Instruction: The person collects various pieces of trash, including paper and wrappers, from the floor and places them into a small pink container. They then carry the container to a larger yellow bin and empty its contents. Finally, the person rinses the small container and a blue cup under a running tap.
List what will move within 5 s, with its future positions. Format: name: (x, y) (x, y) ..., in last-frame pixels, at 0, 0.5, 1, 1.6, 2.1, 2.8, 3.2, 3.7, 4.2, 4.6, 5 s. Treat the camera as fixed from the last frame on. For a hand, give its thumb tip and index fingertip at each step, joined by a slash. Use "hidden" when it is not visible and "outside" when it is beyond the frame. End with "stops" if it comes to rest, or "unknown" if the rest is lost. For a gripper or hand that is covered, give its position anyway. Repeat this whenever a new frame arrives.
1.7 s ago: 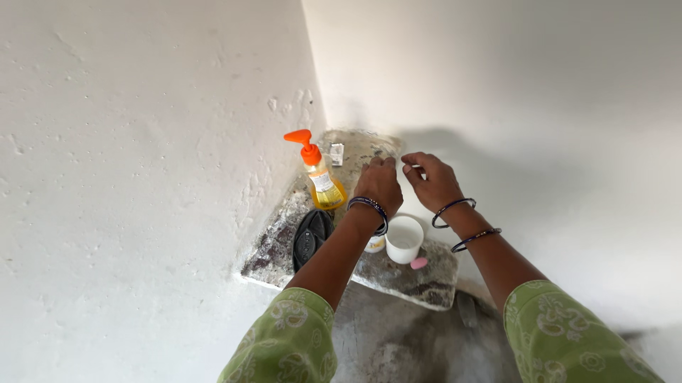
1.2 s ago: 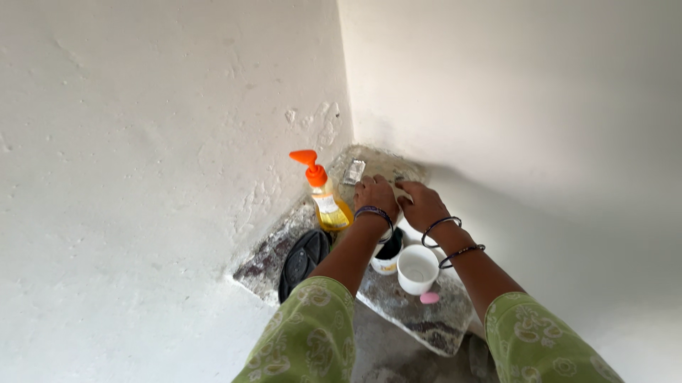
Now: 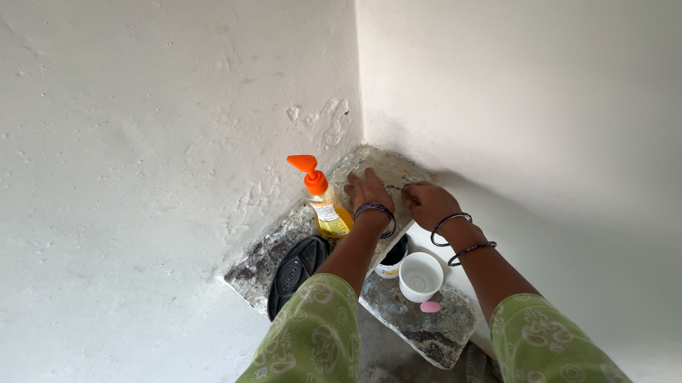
yellow soap bottle with orange pump: (326, 210) (326, 210) (326, 210) (326, 210) (324, 206) (355, 208) (450, 250) (550, 366) outside outside hidden
silver foil sachet: (392, 181) (414, 187) (429, 207) (407, 228) hidden hidden hidden hidden hidden hidden hidden
left hand: (380, 194)/(368, 176) (418, 198)/(413, 188) (420, 208)/(422, 206) (391, 232)/(395, 223) (320, 222)/(328, 215) (345, 202)/(349, 189) (444, 225)/(442, 200) (559, 321)/(573, 314) outside outside outside
right hand: (410, 201)/(403, 190) (425, 190)/(429, 186) (442, 200)/(447, 196) (431, 225)/(425, 221) (330, 219)/(364, 193) (348, 202)/(380, 199) (445, 243)/(478, 231) (538, 350)/(587, 349) outside outside outside

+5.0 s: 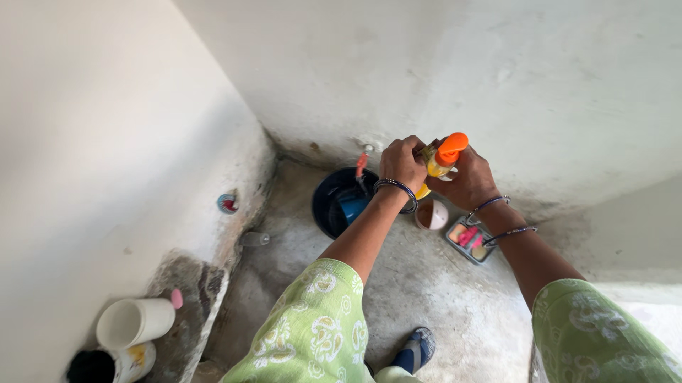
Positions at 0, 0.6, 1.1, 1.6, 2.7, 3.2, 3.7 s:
yellow soap bottle with orange pump: (438, 166) (526, 185) (530, 201) (534, 236) (522, 242) stops
silver foil sachet: hidden hidden (502, 218) (497, 239) stops
left hand: (420, 155)/(422, 148) (485, 195)/(488, 190) (493, 217)/(496, 211) (488, 238)/(490, 235) (484, 246)/(485, 237) (483, 245)/(491, 231) (499, 229)/(508, 216)
right hand: (428, 182)/(436, 146) (491, 210)/(509, 185) (501, 234)/(521, 219) (508, 261)/(526, 251) (496, 263)/(524, 260) (484, 274)/(492, 276) (505, 231)/(517, 225)

